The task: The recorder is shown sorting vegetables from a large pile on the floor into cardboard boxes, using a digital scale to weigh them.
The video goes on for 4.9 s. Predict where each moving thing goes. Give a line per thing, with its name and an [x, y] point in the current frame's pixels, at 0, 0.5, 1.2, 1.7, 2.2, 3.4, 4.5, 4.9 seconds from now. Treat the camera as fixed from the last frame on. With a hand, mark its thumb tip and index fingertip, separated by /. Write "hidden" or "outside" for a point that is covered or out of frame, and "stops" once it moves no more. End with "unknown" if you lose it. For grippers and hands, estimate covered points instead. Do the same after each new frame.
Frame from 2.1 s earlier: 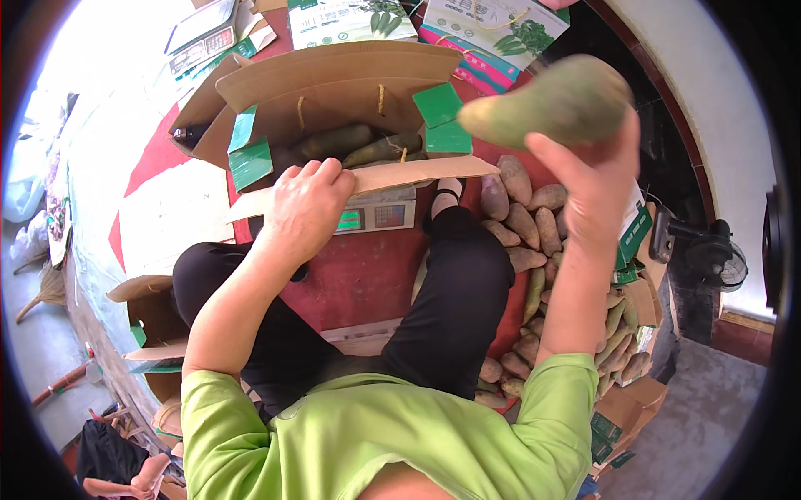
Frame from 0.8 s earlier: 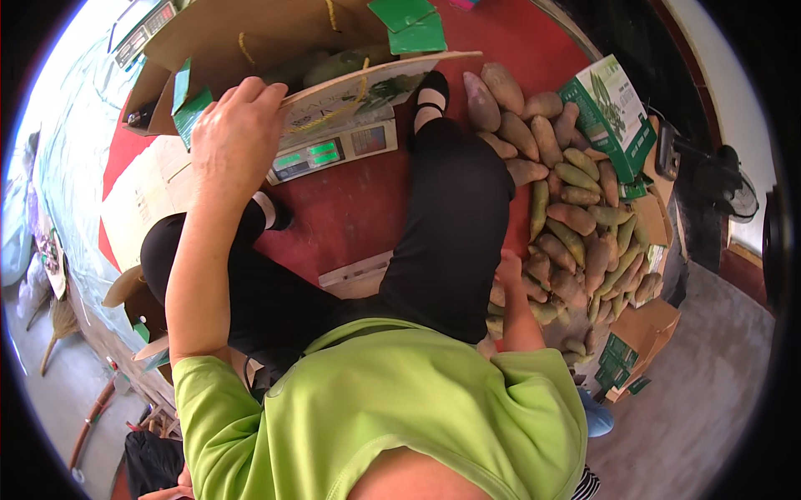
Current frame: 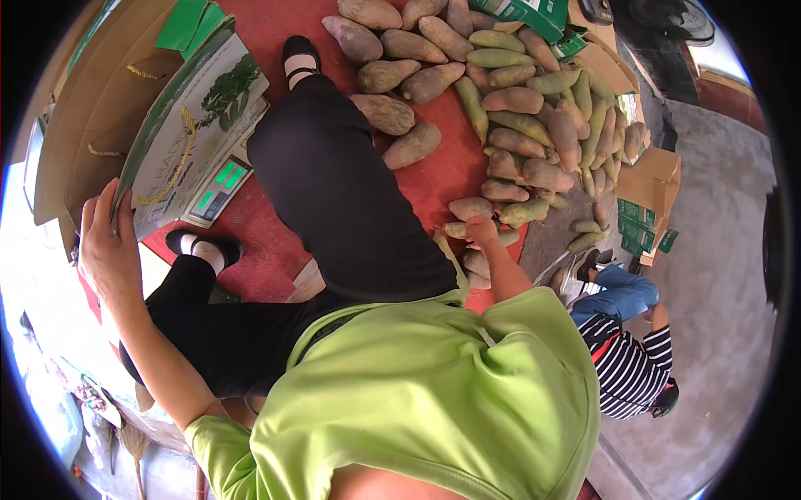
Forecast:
green and white cardboard gift box: [148, 119] [159, 111] [154, 134] [154, 138] [152, 135] [121, 142] [135, 146] [121, 140]
small pinkish root vegetable: [471, 209] [473, 206] [477, 212] [476, 205] [467, 188] hidden hidden hidden
left hand: [129, 186]/[122, 171] [125, 185]/[118, 170] [134, 182]/[120, 171] [133, 185]/[121, 170] [124, 185]/[106, 169] [143, 186]/[127, 184] [123, 191]/[104, 181] [107, 187]/[91, 177]
right hand: [472, 229]/[472, 229] [468, 210]/[468, 201] [474, 219]/[470, 213] [474, 213]/[472, 208] [475, 199]/[481, 183] outside [404, 160]/[404, 150] [422, 115]/[420, 106]

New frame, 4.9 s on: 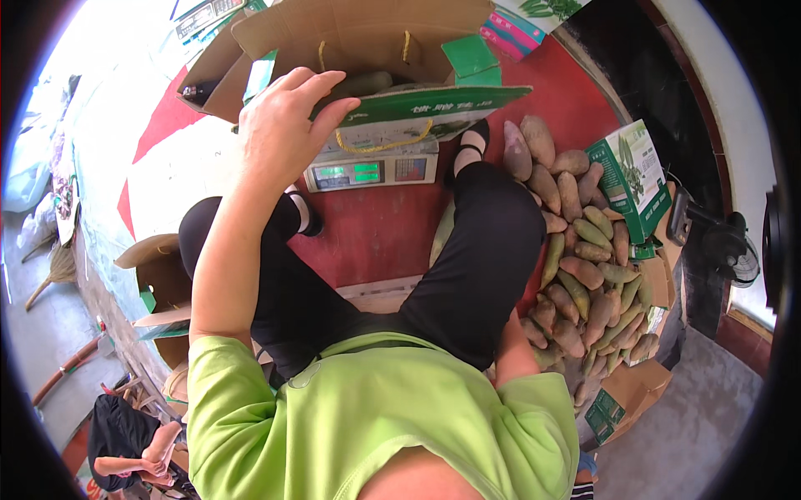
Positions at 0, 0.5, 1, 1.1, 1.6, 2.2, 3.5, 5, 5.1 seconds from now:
green and white cardboard gift box: [382, 81] [366, 76] [373, 74] [375, 76] [377, 73] [274, 96] [181, 179] stops
left hand: [353, 100]/[340, 75] [205, 46]/[211, 39] [277, 80]/[274, 92] [277, 82]/[274, 97] [266, 79]/[276, 96] [160, 119]/[196, 119] [121, 224]/[125, 227] [381, 204]/[393, 177] [380, 201]/[390, 175]
right hand: [522, 239]/[524, 232] [567, 90]/[564, 85] [512, 72]/[499, 75] [508, 69]/[497, 72] [510, 57]/[493, 66] [398, 27]/[387, 48] [315, 141]/[321, 139] [593, 194]/[594, 194] [603, 214]/[605, 214]

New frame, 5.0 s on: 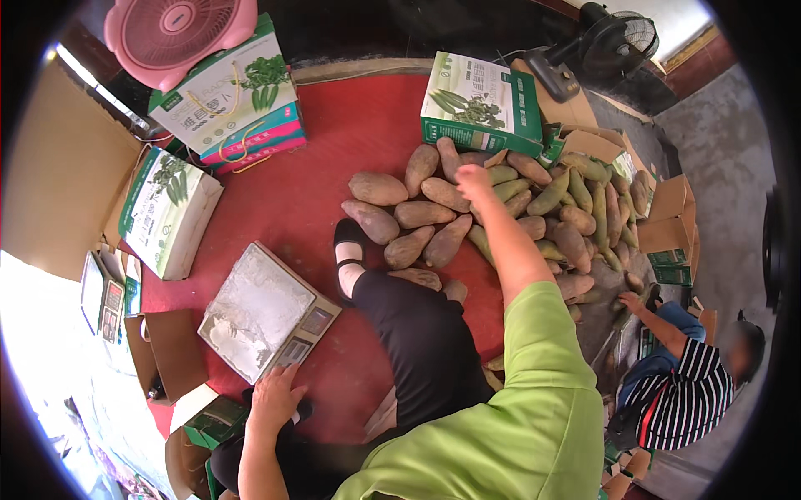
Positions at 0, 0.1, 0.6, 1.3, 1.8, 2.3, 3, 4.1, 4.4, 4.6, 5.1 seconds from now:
green and white cardboard gift box: [482, 104] [482, 104] [482, 104] [464, 104] [435, 98] [351, 134] [179, 321] [208, 345] [216, 340] [222, 330] [232, 322]
left hand: [300, 393]/[290, 368] [299, 391]/[289, 367] [298, 391]/[288, 371] [300, 392]/[290, 373] [294, 388]/[283, 372] [272, 384]/[258, 363] [163, 389]/[114, 397] [202, 386]/[196, 376] [203, 388]/[199, 377] [202, 388]/[195, 376] [194, 392]/[189, 379]
right hand: [448, 174]/[450, 171] [475, 173]/[478, 168] [520, 154]/[532, 151] [512, 155]/[514, 154] [499, 58]/[495, 60] [358, 12]/[359, 18] [110, 327]/[101, 325] [268, 238]/[257, 229] [294, 243]/[283, 231] [346, 234]/[337, 222] [488, 328]/[485, 326]

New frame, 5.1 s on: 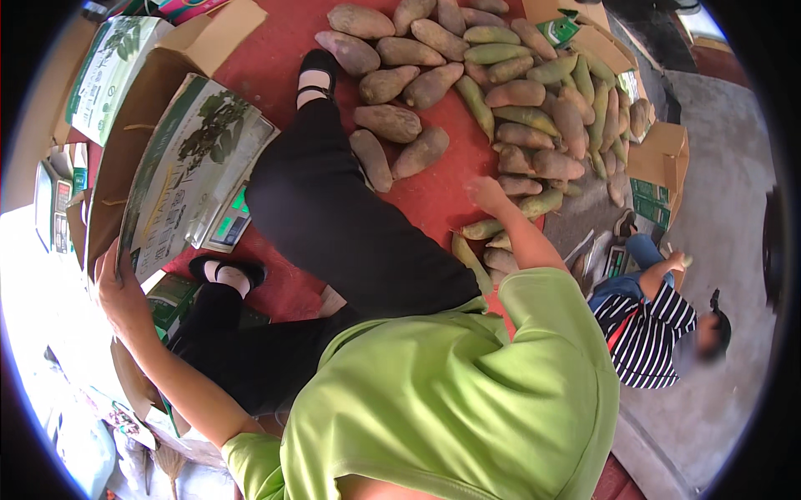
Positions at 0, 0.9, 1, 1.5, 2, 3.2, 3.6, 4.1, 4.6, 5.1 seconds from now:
green and white cardboard gift box: [175, 156] [170, 159] [165, 163] [158, 167] [148, 175] [157, 169] [168, 163] [166, 153] [161, 158] [151, 178]
slender green radish: [483, 230] [495, 226] [494, 225] [477, 197] [317, 27] hidden hidden hidden hidden hidden
right hand: [471, 190]/[468, 188] [464, 239]/[463, 235] [470, 236]/[469, 231] [486, 193]/[485, 175] [462, 32]/[488, 1] [266, 29]/[273, 17] [481, 172]/[480, 172] [473, 234]/[475, 226] [508, 212]/[505, 203] [517, 171]/[519, 183]

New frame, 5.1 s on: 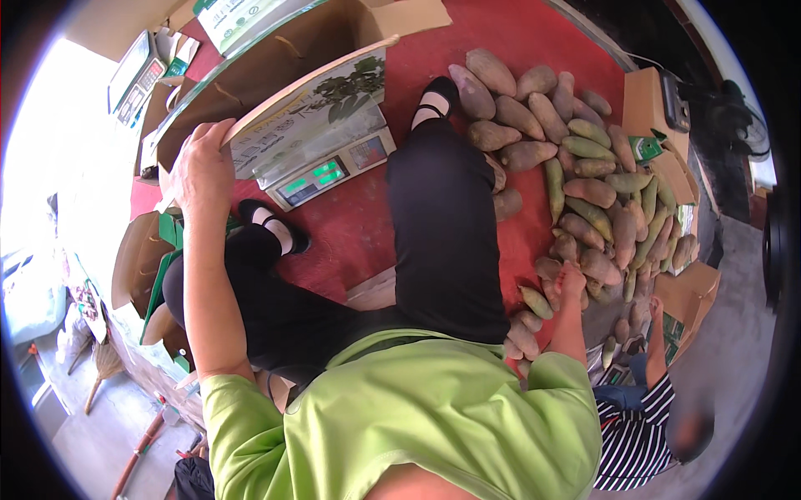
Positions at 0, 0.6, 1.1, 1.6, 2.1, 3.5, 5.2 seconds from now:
green and white cardboard gift box: [282, 97] [270, 98] [269, 104] [284, 105] [303, 86] [294, 99] [302, 93]
plump green radish: [576, 292] [572, 177] [270, 1] [307, 67] hidden hidden hidden
left hand: [219, 143]/[229, 122] [227, 142]/[236, 122] [223, 146]/[233, 125] [222, 143]/[231, 122] [209, 135]/[213, 119] [218, 144]/[227, 120] [214, 143]/[227, 117]
right hand: [566, 260]/[563, 271] [625, 169]/[617, 188] unknown

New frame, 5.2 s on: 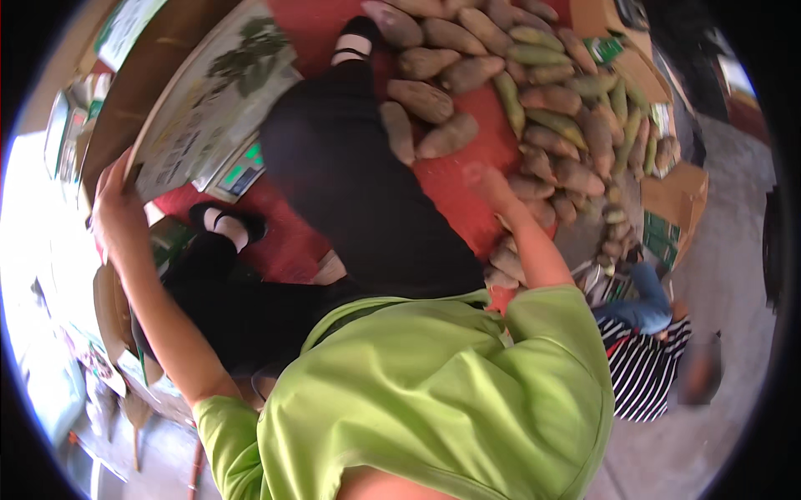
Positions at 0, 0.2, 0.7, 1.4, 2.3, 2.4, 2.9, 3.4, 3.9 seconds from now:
green and white cardboard gift box: [188, 94] [189, 99] [177, 102] [182, 97] [172, 98] [168, 103] [164, 107] [178, 95] [182, 96]
long green radish: hidden [479, 273] [479, 273] [474, 270] [470, 221] [465, 196] outside [175, 56] hidden
left hand: [122, 183]/[125, 153] [110, 183]/[108, 167] [106, 181]/[102, 167] [111, 183]/[108, 167] [127, 190]/[126, 160] [127, 192]/[126, 161] [128, 182]/[132, 154] [123, 185]/[125, 154] [120, 176]/[121, 153]
right hand: [461, 163]/[460, 155] [482, 254]/[484, 250] [437, 298]/[437, 284] [465, 253]/[477, 232] [470, 218]/[476, 204] [471, 195]/[480, 177] outside outside [496, 169]/[499, 163]

